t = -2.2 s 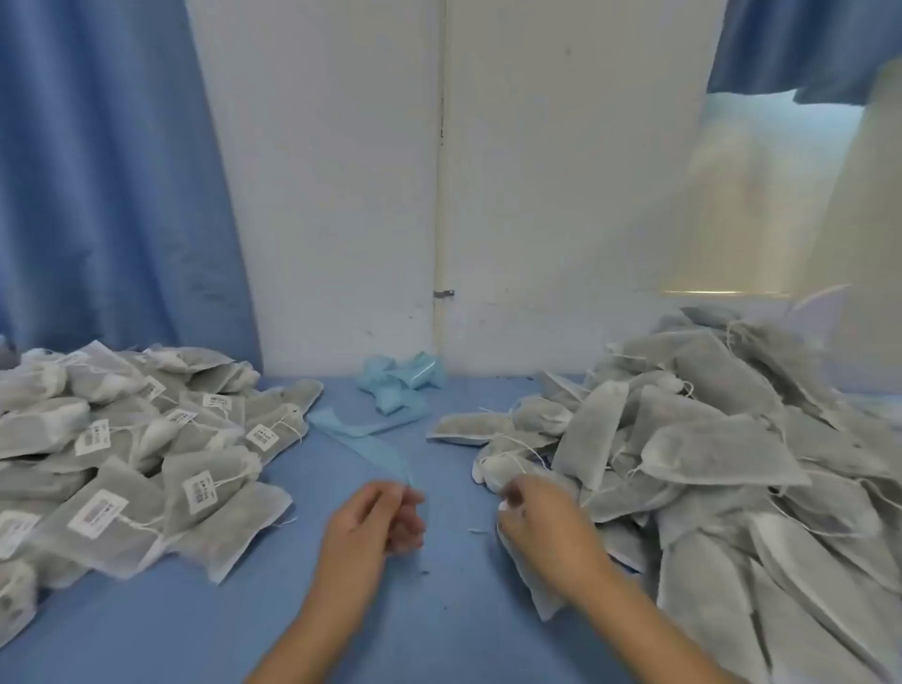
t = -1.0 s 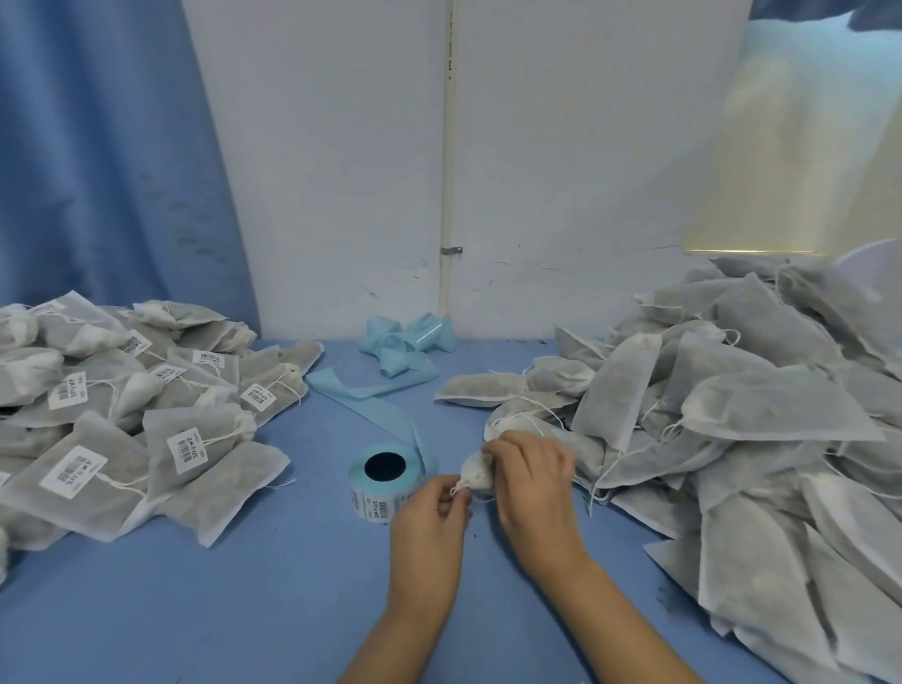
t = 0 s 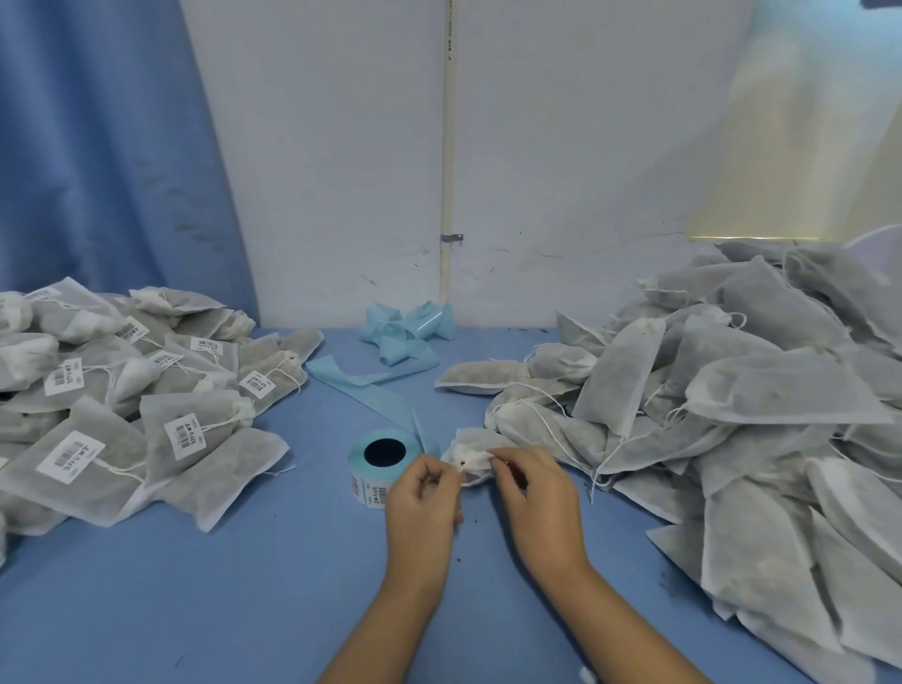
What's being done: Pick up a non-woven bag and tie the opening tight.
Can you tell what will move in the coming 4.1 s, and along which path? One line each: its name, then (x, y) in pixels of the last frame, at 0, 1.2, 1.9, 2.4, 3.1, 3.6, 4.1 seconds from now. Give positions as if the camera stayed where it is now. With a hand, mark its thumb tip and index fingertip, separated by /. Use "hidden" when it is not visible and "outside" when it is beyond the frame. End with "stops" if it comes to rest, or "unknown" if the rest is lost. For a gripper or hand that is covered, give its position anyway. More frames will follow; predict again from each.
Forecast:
white non-woven drawstring bag: (476, 453) (490, 437) (479, 445) (469, 437) (479, 446) stops
left hand: (453, 472)/(456, 491) (469, 505)/(495, 457) (486, 478)/(495, 467) (488, 468)/(508, 447) (448, 454)/(461, 465) (466, 463)/(479, 468) (471, 462)/(482, 475)
right hand: (494, 463)/(483, 455) (490, 466)/(486, 463) (502, 459)/(503, 477) (511, 470)/(490, 434) (479, 470)/(474, 463) (479, 483)/(479, 485) (479, 473)/(475, 484)

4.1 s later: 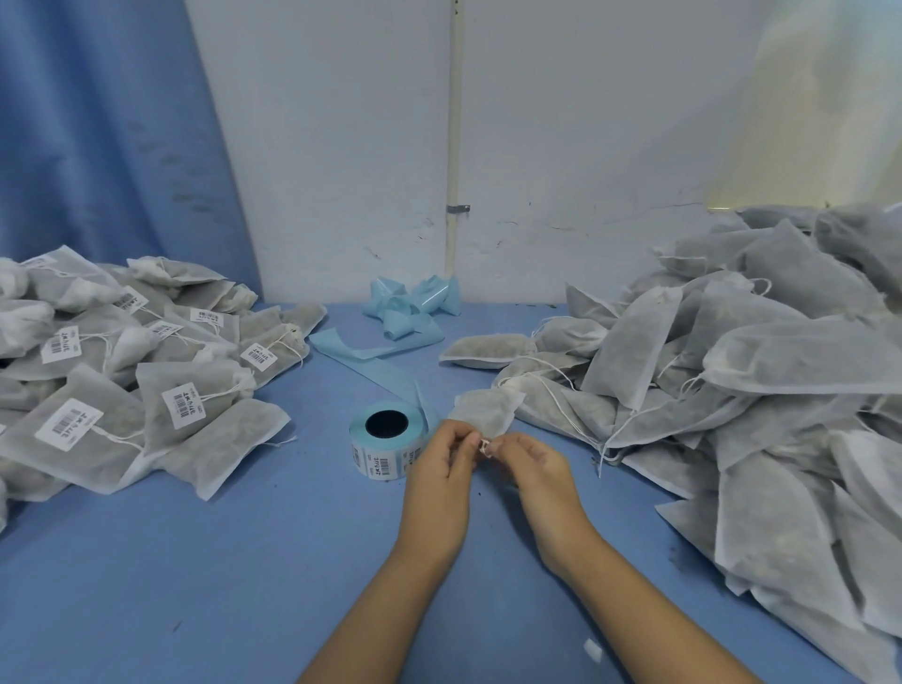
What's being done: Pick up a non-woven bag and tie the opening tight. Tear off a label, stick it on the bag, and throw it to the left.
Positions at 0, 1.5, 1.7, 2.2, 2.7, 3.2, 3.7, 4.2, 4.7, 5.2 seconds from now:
white non-woven drawstring bag: (485, 413) (484, 416) (488, 417) (478, 415) (445, 407) (389, 423) (358, 423) (362, 478) (385, 483) (409, 483)
blue roll of barcode labels: (386, 441) (386, 441) (386, 441) (386, 441) (386, 441) (386, 441) (386, 441) (386, 441) (361, 432) (352, 433)
left hand: (475, 434)/(486, 446) (480, 476)/(500, 449) (460, 475)/(486, 436) (458, 423)/(467, 391) (426, 425)/(403, 361) (411, 410)/(353, 394) (360, 412)/(351, 399) (347, 480)/(376, 455) (372, 461)/(386, 478) (395, 466)/(422, 451)
right hand: (484, 445)/(479, 456) (529, 421)/(531, 426) (523, 424)/(531, 431) (512, 431)/(521, 425) (474, 416)/(484, 416) (424, 430)/(426, 434) (434, 448)/(440, 433) (432, 466)/(430, 442) (442, 440)/(443, 440) (451, 437)/(443, 429)

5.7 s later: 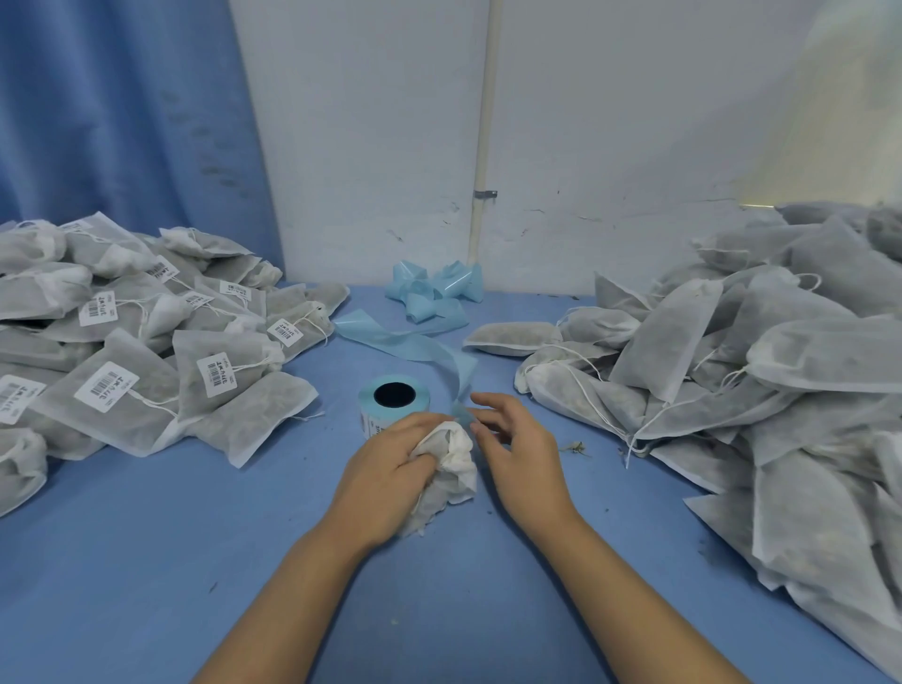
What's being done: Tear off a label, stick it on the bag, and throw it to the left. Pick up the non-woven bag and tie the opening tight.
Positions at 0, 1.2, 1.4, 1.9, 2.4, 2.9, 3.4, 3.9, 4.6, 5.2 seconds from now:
white non-woven drawstring bag: (444, 470) (427, 429) (428, 426) (463, 399) (461, 405) (155, 421) stops
white non-woven drawstring bag: (585, 395) (585, 395) (585, 395) (585, 395) (585, 395) (585, 395) (574, 392) (569, 392) (524, 425) (529, 415)
white barcode label: hidden (448, 455) (451, 448) (470, 418) (468, 421) (330, 417) (171, 414) stops
left hand: (426, 463)/(465, 427) (443, 427)/(434, 387) (440, 421)/(433, 395) (469, 433)/(473, 415) (463, 428)/(472, 416) (383, 342)/(331, 319) (466, 438)/(492, 430) (469, 459)/(503, 453) (501, 441)/(490, 403) (468, 424)/(484, 430)
right hand: (474, 425)/(469, 400) (448, 442)/(456, 396) (429, 441)/(463, 390) (463, 408)/(468, 413) (480, 405)/(472, 414) (497, 399)/(494, 409) (562, 434)/(561, 400) (583, 421)/(563, 393) (559, 419)/(531, 410) (504, 478)/(483, 513)

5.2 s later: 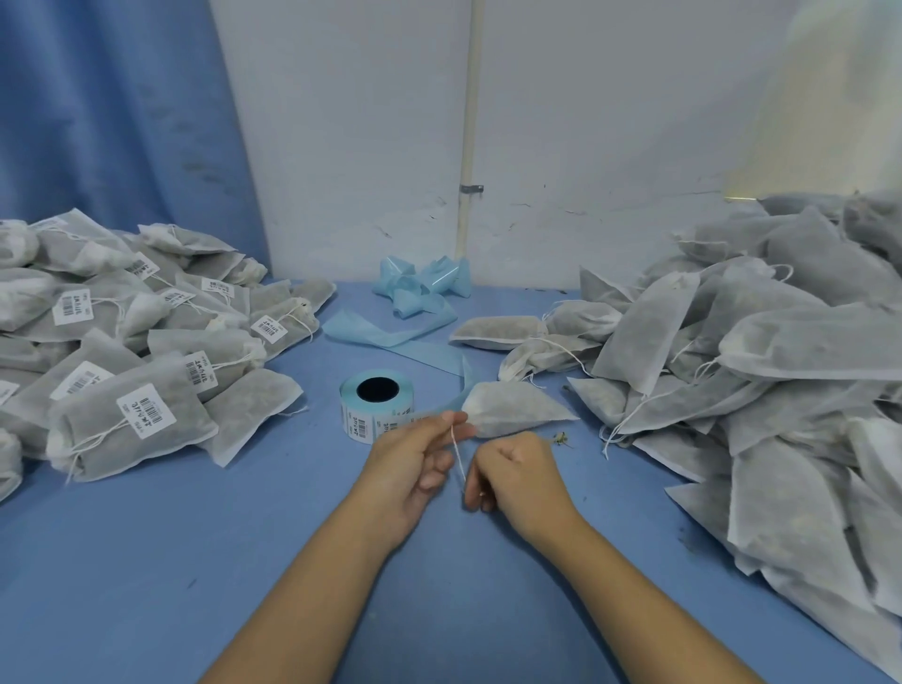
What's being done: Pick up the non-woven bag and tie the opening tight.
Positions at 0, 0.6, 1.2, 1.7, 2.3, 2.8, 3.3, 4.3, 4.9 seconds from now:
white non-woven drawstring bag: (510, 408) (523, 384) (523, 381) (521, 389) (514, 391) (513, 381) (506, 389) (504, 403) (498, 408)
left hand: (451, 418)/(466, 423) (476, 432)/(491, 406) (491, 435)/(498, 425) (466, 427)/(461, 435) (490, 438)/(504, 439) (498, 444)/(515, 444) (461, 413)/(476, 416) (462, 416)/(475, 422) (466, 423)/(479, 428)
right hand: (485, 470)/(464, 505) (482, 423)/(469, 434) (498, 418)/(486, 418) (513, 411)/(514, 429) (510, 423)/(496, 395) (516, 410)/(508, 395) (479, 431)/(473, 433) (486, 419)/(478, 420) (498, 416)/(496, 421)

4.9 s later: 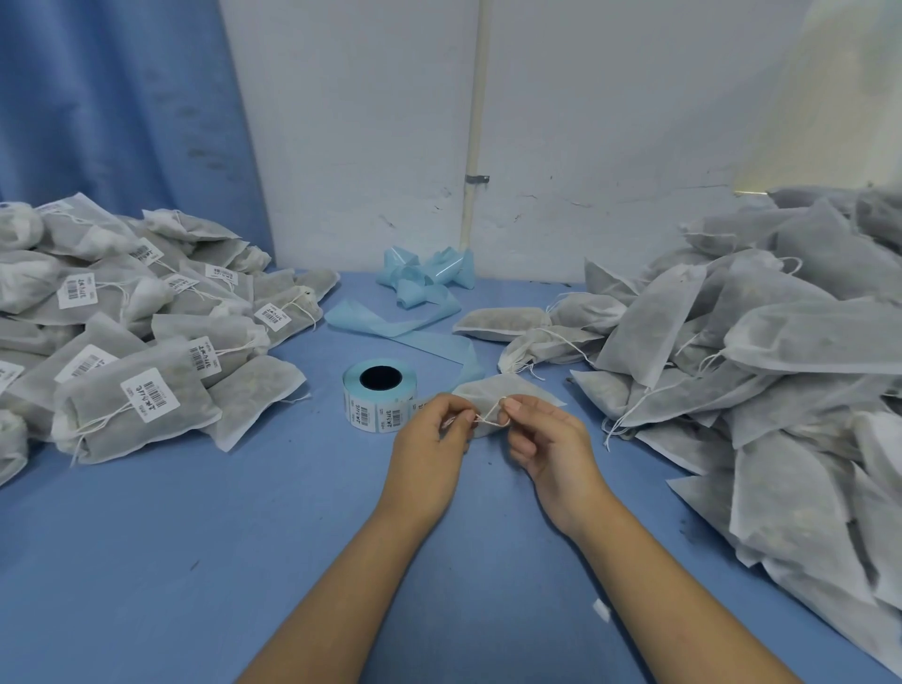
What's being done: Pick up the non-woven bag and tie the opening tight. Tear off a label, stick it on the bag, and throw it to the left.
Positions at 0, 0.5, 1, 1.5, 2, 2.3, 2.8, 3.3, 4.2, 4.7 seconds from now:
white non-woven drawstring bag: (502, 398) (504, 398) (513, 401) (460, 389) (462, 403) (456, 393) (440, 384) (398, 409) (406, 452) (408, 457)
left hand: (468, 413)/(481, 418) (455, 448)/(488, 413) (484, 445)/(489, 421) (418, 407)/(430, 365) (430, 413)/(436, 356) (483, 401)/(408, 349) (438, 379)/(389, 363) (403, 400)/(399, 385) (404, 438)/(432, 391) (416, 457)/(450, 414)
right hand: (501, 406)/(499, 411) (508, 403)/(516, 412) (510, 415)/(515, 421) (488, 404)/(483, 403) (485, 404)/(484, 404) (485, 403)/(487, 403) (456, 418)/(469, 417) (486, 405)/(480, 391) (466, 396)/(458, 396) (452, 414)/(446, 373)

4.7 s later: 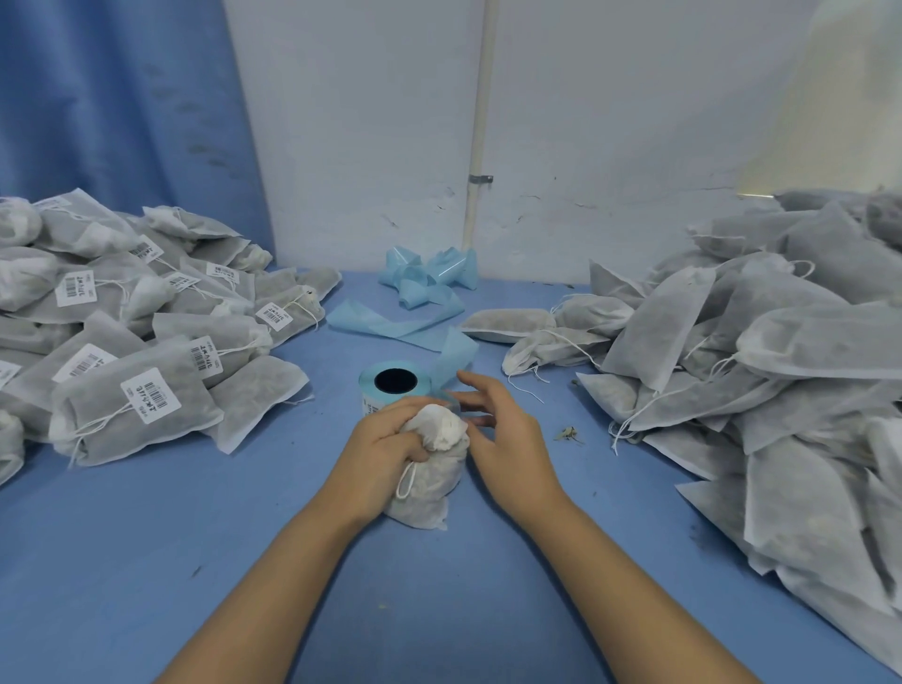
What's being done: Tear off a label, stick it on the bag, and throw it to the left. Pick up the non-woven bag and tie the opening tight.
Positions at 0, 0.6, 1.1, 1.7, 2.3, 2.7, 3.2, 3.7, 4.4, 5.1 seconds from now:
white non-woven drawstring bag: (427, 465) (432, 450) (441, 427) (434, 426) (479, 393) (473, 393) (81, 243) stops
white non-woven drawstring bag: (658, 327) (658, 327) (658, 327) (658, 327) (658, 327) (658, 327) (658, 327) (660, 326) (597, 325) (491, 375)
white barcode label: hidden hidden (482, 420) (453, 440) (481, 410) (472, 410) (285, 334) (45, 238) stops
left hand: (424, 461)/(457, 417) (426, 437)/(447, 385) (442, 408)/(435, 374) (442, 403)/(437, 375) (475, 419)/(485, 419) (462, 412)/(480, 414) (374, 321)/(338, 290) (465, 399)/(488, 387) (473, 418)/(486, 381) (473, 407)/(479, 362)
right hand: (459, 417)/(453, 375) (507, 392)/(501, 384) (492, 414)/(505, 362) (421, 433)/(478, 371) (474, 391)/(474, 404) (489, 383)/(474, 404) (505, 401)/(485, 403) (591, 389)/(615, 345) (561, 387)/(562, 336) (516, 410)/(530, 333)

